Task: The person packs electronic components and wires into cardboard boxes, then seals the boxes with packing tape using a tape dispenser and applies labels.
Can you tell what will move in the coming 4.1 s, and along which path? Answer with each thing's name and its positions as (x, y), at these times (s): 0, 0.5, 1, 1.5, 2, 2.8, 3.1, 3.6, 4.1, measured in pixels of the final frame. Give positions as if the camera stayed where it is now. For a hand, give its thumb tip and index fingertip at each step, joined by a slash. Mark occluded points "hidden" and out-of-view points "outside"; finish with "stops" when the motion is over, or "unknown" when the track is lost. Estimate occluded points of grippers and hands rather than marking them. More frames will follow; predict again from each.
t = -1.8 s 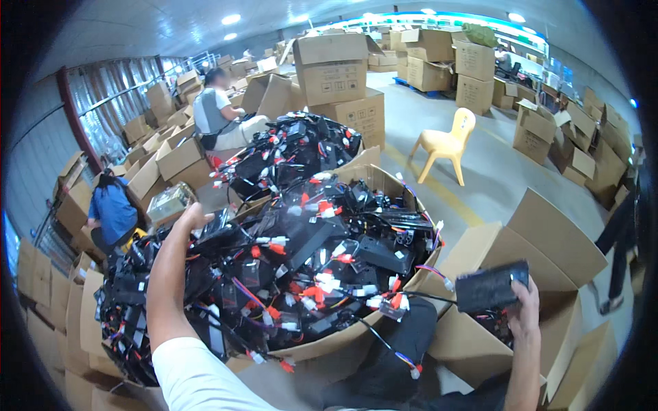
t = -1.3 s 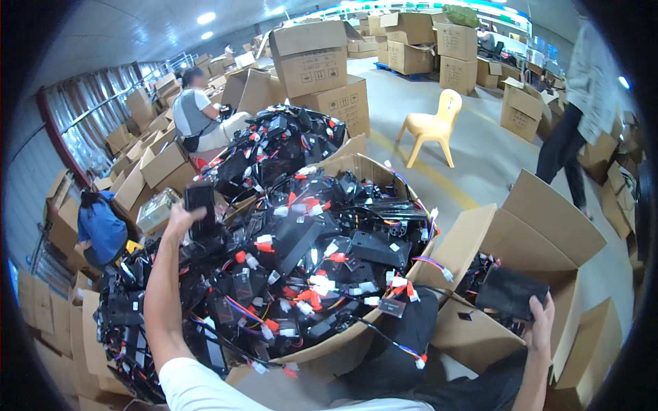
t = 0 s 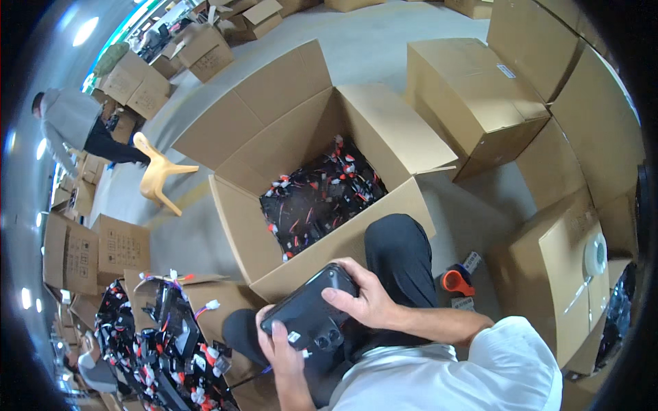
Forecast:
black monitor with cable: (311, 319) (241, 131) (353, 146) hidden hidden hidden hidden hidden hidden
black monitor with cable: (302, 311) (237, 128) (351, 147) hidden hidden hidden hidden hidden hidden
black monitor with cable: hidden hidden hidden hidden outside (226, 306) (265, 285) (164, 304) (132, 288)
black monitor with cable: hidden hidden hidden hidden hidden hidden outside (104, 397) (168, 312)
left hand: (282, 323)/(275, 306) (247, 161)/(253, 149) (356, 148)/(356, 152) (323, 140)/(321, 152) outside outside outside (95, 394)/(99, 391) (139, 305)/(147, 286)
right hand: (324, 296)/(325, 267) (317, 227)/(312, 203) (348, 189)/(342, 178) (318, 203)/(315, 203) (281, 267)/(284, 265) (240, 285)/(235, 291) (276, 271)/(271, 273) (186, 321)/(174, 283) (182, 314)/(149, 303)

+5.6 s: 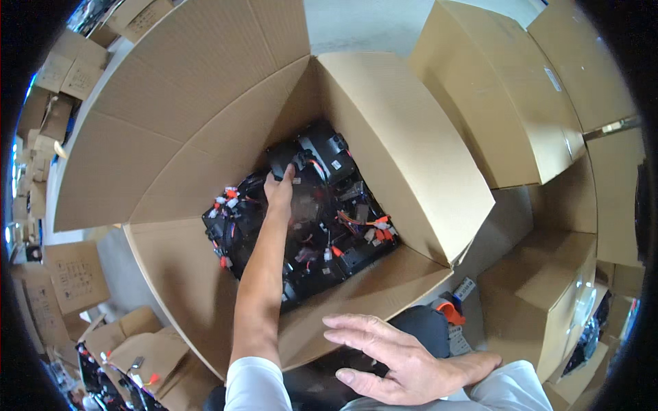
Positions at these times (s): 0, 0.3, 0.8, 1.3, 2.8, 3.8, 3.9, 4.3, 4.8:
black monitor with cable: (290, 167) (300, 159) stops
black monitor with cable: hidden hidden hidden outside hidden outside outside hidden (270, 175)
black monitor with cable: hidden hidden hidden hidden outside outside outside hidden (268, 179)
left hand: (291, 167)/(289, 168) (287, 174)/(261, 184) unknown
right hand: (340, 382)/(329, 334) (326, 370)/(316, 342) (310, 388)/(301, 368) (318, 403)/(308, 389) unknown

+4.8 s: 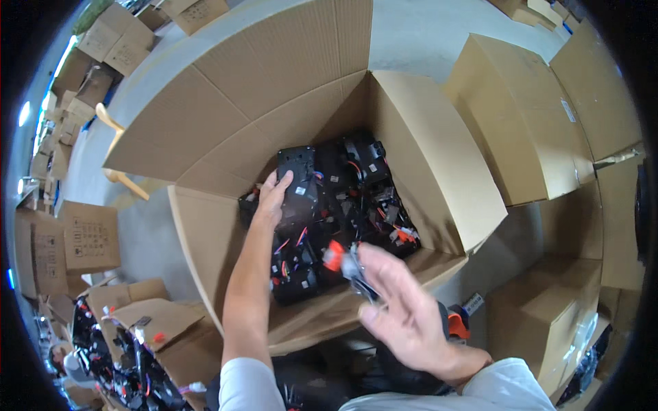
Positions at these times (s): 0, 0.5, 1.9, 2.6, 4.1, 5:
left hand: (281, 173)/(281, 167) (291, 177)/(281, 182) (172, 354)/(160, 334) outside unknown
right hand: (355, 319)/(354, 267) (309, 367)/(297, 337) (328, 250)/(319, 230) outside unknown

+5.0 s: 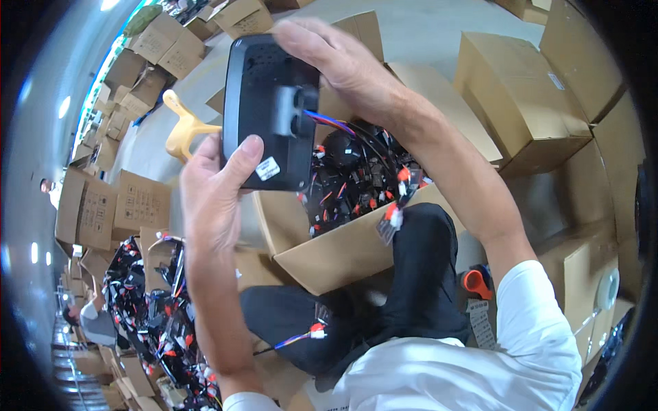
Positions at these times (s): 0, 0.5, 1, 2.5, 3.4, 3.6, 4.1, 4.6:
black monitor with cable: (264, 115) (312, 152) hidden hidden hidden hidden hidden hidden
black monitor with cable: (272, 113) (314, 149) hidden hidden hidden hidden hidden hidden
black monitor with cable: hidden hidden hidden (202, 353) (220, 265) (203, 253) (189, 262) (279, 207)
black monitor with cable: hidden hidden hidden hidden (154, 351) (132, 333) (207, 277) (262, 208)
left hand: (248, 138)/(244, 124) (310, 151)/(312, 159) (332, 152)/(330, 156) (180, 352)/(165, 334) (147, 352)/(145, 353) (113, 336)/(116, 334) (163, 272)/(172, 267) (257, 191)/(242, 182)
right hand: (274, 51)/(268, 57) (346, 122)/(345, 117) (339, 166)/(333, 161) (227, 353)/(216, 324) (223, 256)/(217, 228) (198, 232)/(193, 202) (220, 256)/(191, 247) (283, 201)/(274, 179)

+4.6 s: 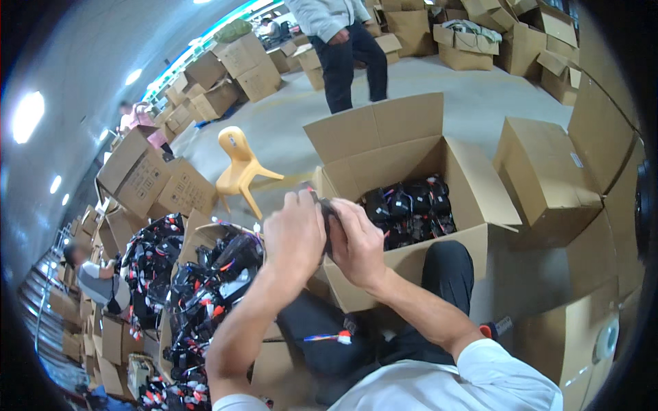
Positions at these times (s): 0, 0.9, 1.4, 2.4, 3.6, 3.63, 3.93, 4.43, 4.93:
black monitor with cable: (331, 224) (404, 195) (399, 264) (374, 148) hidden hidden hidden hidden hidden
black monitor with cable: (318, 221) (399, 198) (397, 268) (369, 148) hidden hidden hidden hidden hidden
black monitor with cable: hidden hidden hidden hidden hidden hidden hidden (196, 279) (229, 267)
left hand: (317, 207)/(307, 197) (363, 238)/(381, 250) (392, 276)/(380, 256) (373, 154)/(369, 154) (354, 186)/(349, 187) (356, 184)/(351, 183) (193, 261)/(189, 261) (203, 285)/(193, 277) (246, 278)/(239, 259)
right hand: (337, 220)/(336, 200) (409, 180)/(427, 152) (414, 242)/(414, 230) (405, 179)/(400, 178) (362, 217)/(354, 208) (373, 217)/(364, 207) (415, 210)/(412, 203) (376, 233)/(370, 224) (273, 229)/(261, 252)

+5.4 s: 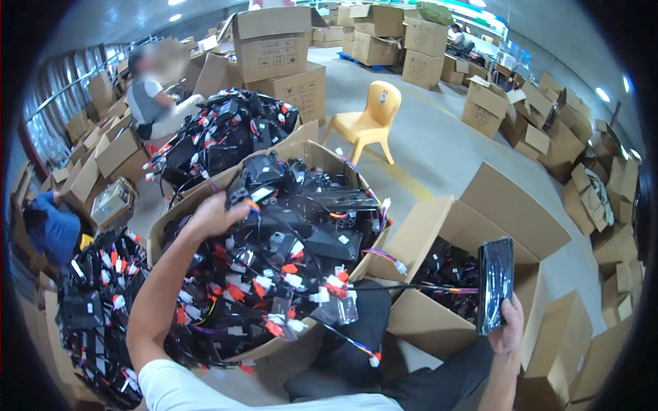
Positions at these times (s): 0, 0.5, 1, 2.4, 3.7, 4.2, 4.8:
black monitor with cable: (496, 286) (503, 285) (523, 297) (563, 274) hidden hidden hidden
black monitor with cable: (250, 195) (267, 195) (539, 309) (582, 287) hidden hidden hidden
black monitor with cable: hidden hidden hidden hidden (370, 207) (385, 211) (422, 211)
left hand: (251, 211)/(233, 203) (256, 202)/(253, 203) (486, 254)/(475, 209) (484, 328)/(482, 325) (366, 199)/(365, 196) (385, 215)/(375, 204) (276, 180)/(294, 160)
right hand: (505, 303)/(497, 284) (510, 317)/(508, 286) (544, 306)/(542, 293) (571, 292)/(564, 281) (458, 273)/(454, 275) (407, 204)/(408, 212) (432, 220)/(428, 214)

